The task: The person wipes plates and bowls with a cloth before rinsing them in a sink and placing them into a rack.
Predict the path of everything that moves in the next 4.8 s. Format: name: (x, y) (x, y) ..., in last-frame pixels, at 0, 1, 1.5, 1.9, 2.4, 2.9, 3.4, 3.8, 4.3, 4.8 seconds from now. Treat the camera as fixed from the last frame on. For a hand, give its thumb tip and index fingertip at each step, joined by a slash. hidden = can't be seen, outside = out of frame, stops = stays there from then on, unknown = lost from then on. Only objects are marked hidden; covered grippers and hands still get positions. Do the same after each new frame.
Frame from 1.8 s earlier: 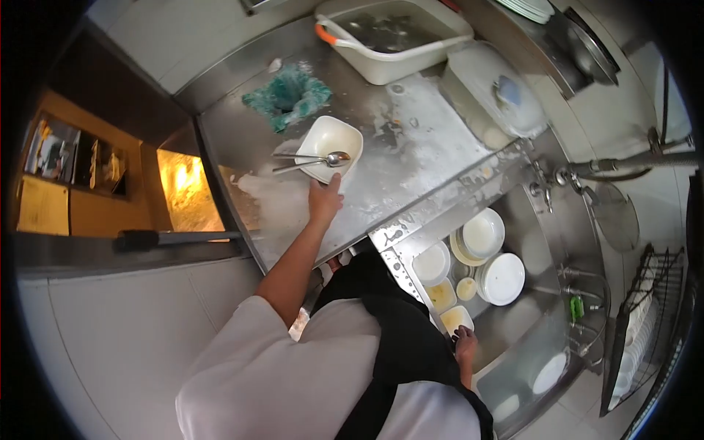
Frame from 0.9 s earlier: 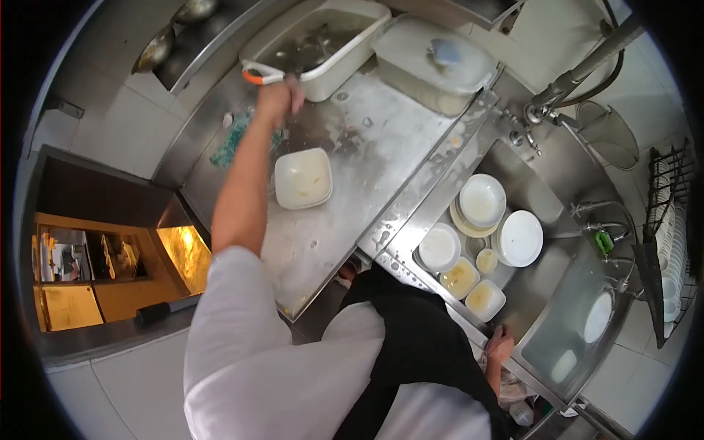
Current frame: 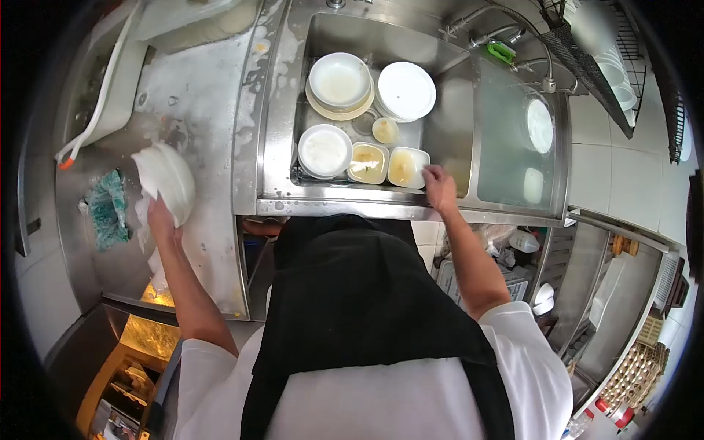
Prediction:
square white bowl: (166, 181) (411, 156) (371, 163) stops
left hand: (162, 187)/(165, 180) (315, 167)/(299, 164) (309, 159)/(296, 164) (308, 159)/(296, 163) (307, 162)/(297, 166) (305, 165)/(298, 167) (308, 167)/(298, 166) (308, 168)/(299, 167) (316, 177)/(309, 178) (314, 174)/(304, 173)
right hand: (423, 172)/(424, 168) (414, 142)/(406, 135) (376, 150)/(370, 141) (382, 133)/(380, 129) (364, 132)/(368, 130) (366, 131)/(368, 127) (368, 131)/(370, 128) (365, 125)/(368, 125) (364, 180)/(361, 177) (349, 266)/(340, 263)

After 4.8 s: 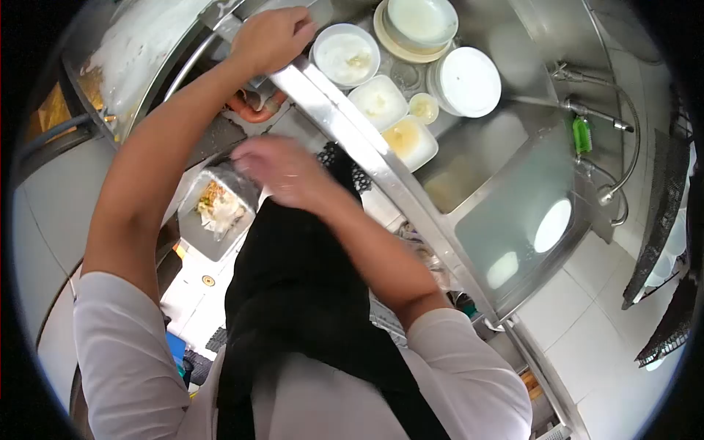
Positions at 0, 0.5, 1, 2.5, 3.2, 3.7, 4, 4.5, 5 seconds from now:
small round sauce cup: (424, 108) (424, 108) (424, 108) (424, 108) (421, 111) (413, 98) stops
left hand: (313, 27)/(305, 23) (312, 19)/(305, 18) (308, 16)/(302, 16) stops
right hand: (249, 162)/(243, 151) (409, 79)/(409, 78) (400, 83)/(402, 83) (241, 165)/(238, 148) (419, 112)/(422, 106) (406, 100)/(404, 99) (430, 84)/(429, 80) (208, 191)/(204, 175) (425, 97)/(429, 97)

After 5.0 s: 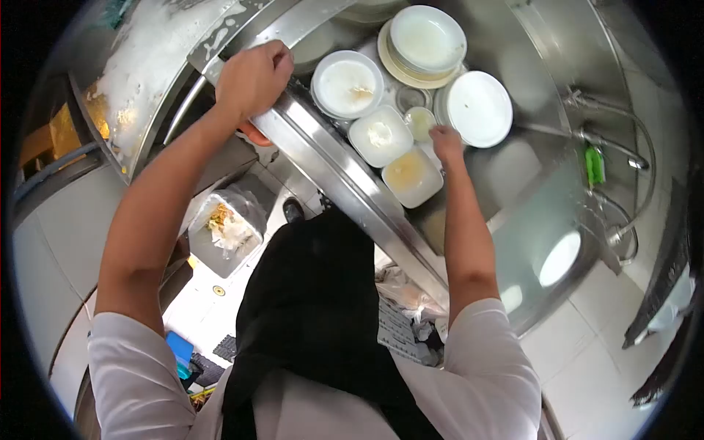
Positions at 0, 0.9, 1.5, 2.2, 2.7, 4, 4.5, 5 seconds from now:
small round sauce cup: (419, 123) (445, 152) stops
right hand: (429, 129)/(434, 128) (442, 146)/(457, 142) (398, 142)/(403, 134) outside outside unknown

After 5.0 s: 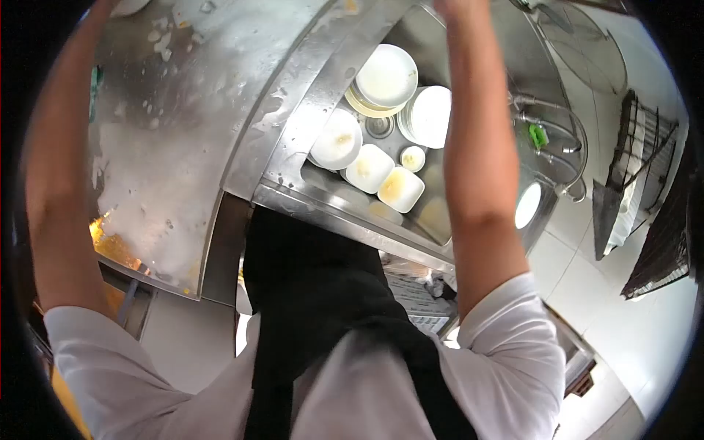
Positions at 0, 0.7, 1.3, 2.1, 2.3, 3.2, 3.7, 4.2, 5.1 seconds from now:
blue sponge: hidden (433, 234) (430, 230) (420, 175) (417, 139) (378, 98) (334, 59) (222, 4) (227, 83)
round white bowl: (336, 139) (332, 137) (337, 143) (375, 147) (402, 170) (410, 136) (299, 66) (204, 84) (221, 53)
right hand: outside (433, 241)/(443, 226) (433, 242)/(445, 229) (428, 191)/(432, 173) (432, 159)/(439, 142) (442, 135)/(427, 124) (359, 112)/(376, 63) (219, 22)/(213, 18) (233, 109)/(209, 102)

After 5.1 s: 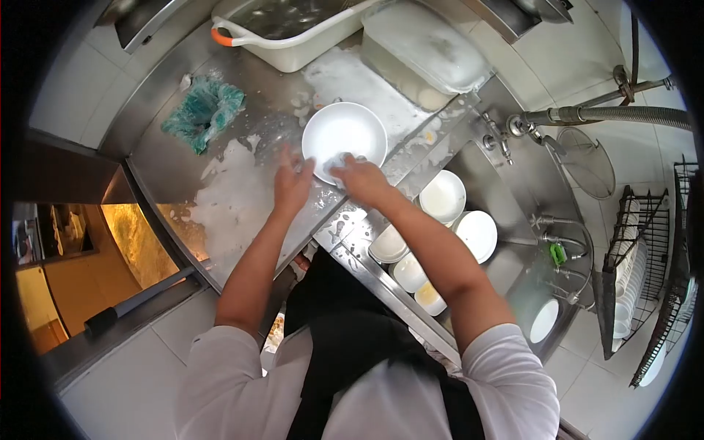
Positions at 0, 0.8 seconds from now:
blue sponge: (339, 165) (361, 165)
left hand: (309, 165)/(303, 148) (322, 129)/(319, 119)
right hand: (345, 183)/(330, 171) (363, 174)/(354, 166)

